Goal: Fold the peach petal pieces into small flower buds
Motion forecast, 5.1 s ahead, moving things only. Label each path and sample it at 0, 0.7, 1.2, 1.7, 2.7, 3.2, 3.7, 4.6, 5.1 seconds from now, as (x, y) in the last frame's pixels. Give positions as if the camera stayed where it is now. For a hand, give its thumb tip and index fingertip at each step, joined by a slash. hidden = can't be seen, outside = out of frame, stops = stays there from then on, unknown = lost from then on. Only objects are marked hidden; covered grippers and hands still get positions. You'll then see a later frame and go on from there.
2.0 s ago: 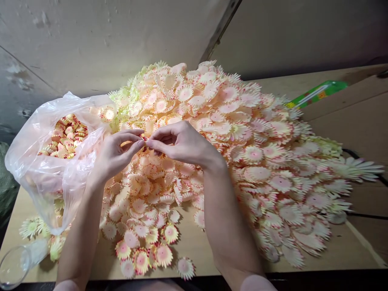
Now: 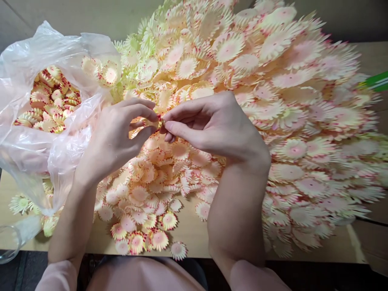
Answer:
small stack of red-tipped peach petal pieces: (161, 123) (162, 122) (163, 117) (165, 118) (165, 120) (168, 118) (159, 111) (160, 115) (162, 116)
left hand: (155, 131)/(165, 129) (161, 130)/(159, 121) (169, 128)/(159, 118) (170, 127)/(159, 119) (173, 119)/(163, 120) (175, 127)/(163, 122) (170, 125)/(154, 128) (163, 123)/(153, 125) (171, 128)/(156, 130)
right hand: (159, 133)/(162, 131) (160, 142)/(170, 132) (168, 131)/(169, 127) (169, 141)/(170, 132) (175, 132)/(173, 133) (174, 134)/(172, 134) (158, 126)/(163, 131) (169, 129)/(167, 128) (166, 136)/(166, 134)

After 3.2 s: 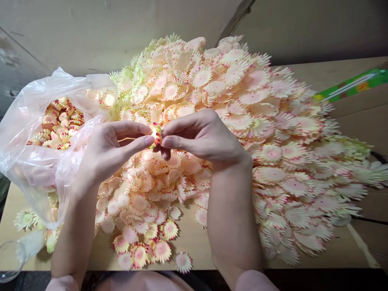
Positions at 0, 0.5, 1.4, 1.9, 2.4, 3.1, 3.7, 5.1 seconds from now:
small stack of red-tipped peach petal pieces: (156, 135) (150, 130) (150, 133) (151, 134) (150, 134) (147, 128) (149, 125) (150, 130)
left hand: (161, 142)/(154, 138) (159, 140)/(148, 143) (153, 139)/(146, 140) (159, 143)/(149, 145) (149, 137)/(141, 143) (142, 136)/(144, 136) (155, 137)/(149, 139) (147, 137)/(147, 141)
right hand: (160, 148)/(161, 147) (149, 142)/(155, 145) (157, 144)/(157, 143) (155, 149)/(157, 147) (152, 136)/(160, 141) (154, 130)/(156, 138) (150, 139)/(153, 139) (154, 139)/(150, 143)

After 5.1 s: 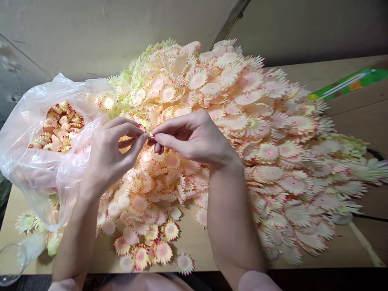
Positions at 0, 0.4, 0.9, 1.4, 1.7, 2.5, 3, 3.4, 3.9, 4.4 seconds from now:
right hand: (152, 140)/(149, 144) (152, 141)/(149, 146) (151, 139)/(151, 148) (149, 139)/(152, 150) (150, 139)/(151, 151) (151, 140)/(152, 152) (152, 141)/(153, 153) (150, 143)/(149, 152) stops

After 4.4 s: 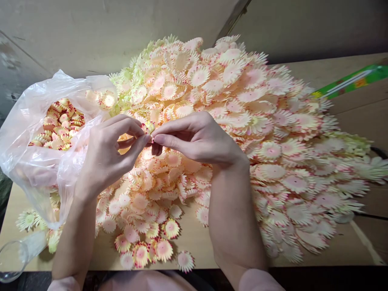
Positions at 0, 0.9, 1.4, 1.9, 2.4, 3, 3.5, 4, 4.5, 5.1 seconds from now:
small stack of red-tipped peach petal pieces: (149, 129) (147, 127) (140, 120) (133, 118) (150, 124) (166, 138) (183, 210) (181, 237) (158, 177) (154, 177)
left hand: (147, 139)/(145, 143) (147, 138)/(145, 142) (145, 125)/(137, 133) (138, 131)/(138, 133) (148, 135)/(154, 138) (165, 139)/(161, 132) (179, 215)/(179, 207) (176, 235)/(178, 231) (159, 175)/(156, 175) (152, 176)/(151, 175)
right hand: (152, 143)/(151, 149) (146, 137)/(151, 145) (156, 124)/(163, 133) (183, 105)/(191, 103) (148, 136)/(153, 138) (171, 139)/(178, 151) (190, 216)/(190, 224) (186, 239)/(182, 239) (164, 177)/(162, 182) (154, 183)/(155, 178)

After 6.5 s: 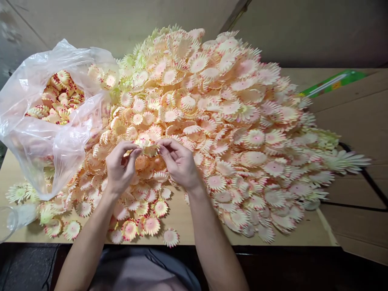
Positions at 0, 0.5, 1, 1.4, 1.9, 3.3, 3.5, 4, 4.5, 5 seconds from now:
small stack of red-tipped peach petal pieces: (145, 145) (142, 134) (136, 132) (133, 131) (132, 135) (141, 140) stops
single peach petal piece: hidden hidden hidden hidden (194, 112) (190, 134) stops
left hand: (140, 151)/(140, 152) (140, 137)/(142, 136) (133, 139)/(137, 134) (136, 137)/(129, 129) (134, 139)/(127, 134) (139, 145)/(136, 137) (139, 146)/(136, 138) (137, 145)/(136, 137) (142, 149)/(139, 137) (140, 147)/(138, 135)
right hand: (159, 148)/(155, 150) (182, 129)/(178, 136) (166, 126)/(171, 127) (152, 137)/(161, 130) (200, 112)/(197, 115) (141, 149)/(146, 148) (141, 149)/(144, 149) (144, 145)/(144, 148) (144, 143)/(143, 146) (146, 141)/(145, 145)

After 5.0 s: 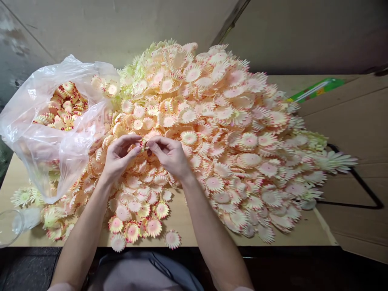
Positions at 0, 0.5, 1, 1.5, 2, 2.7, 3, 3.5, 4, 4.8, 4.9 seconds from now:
right hand: (147, 144)/(146, 149) (143, 151)/(147, 151) (142, 151)/(147, 152) (144, 151)/(146, 152) (144, 152)/(147, 154) (145, 151)/(148, 155) (145, 150)/(148, 155) (146, 152)/(147, 156) (147, 153)/(146, 157) (146, 150)/(146, 158) (145, 150)/(146, 158)

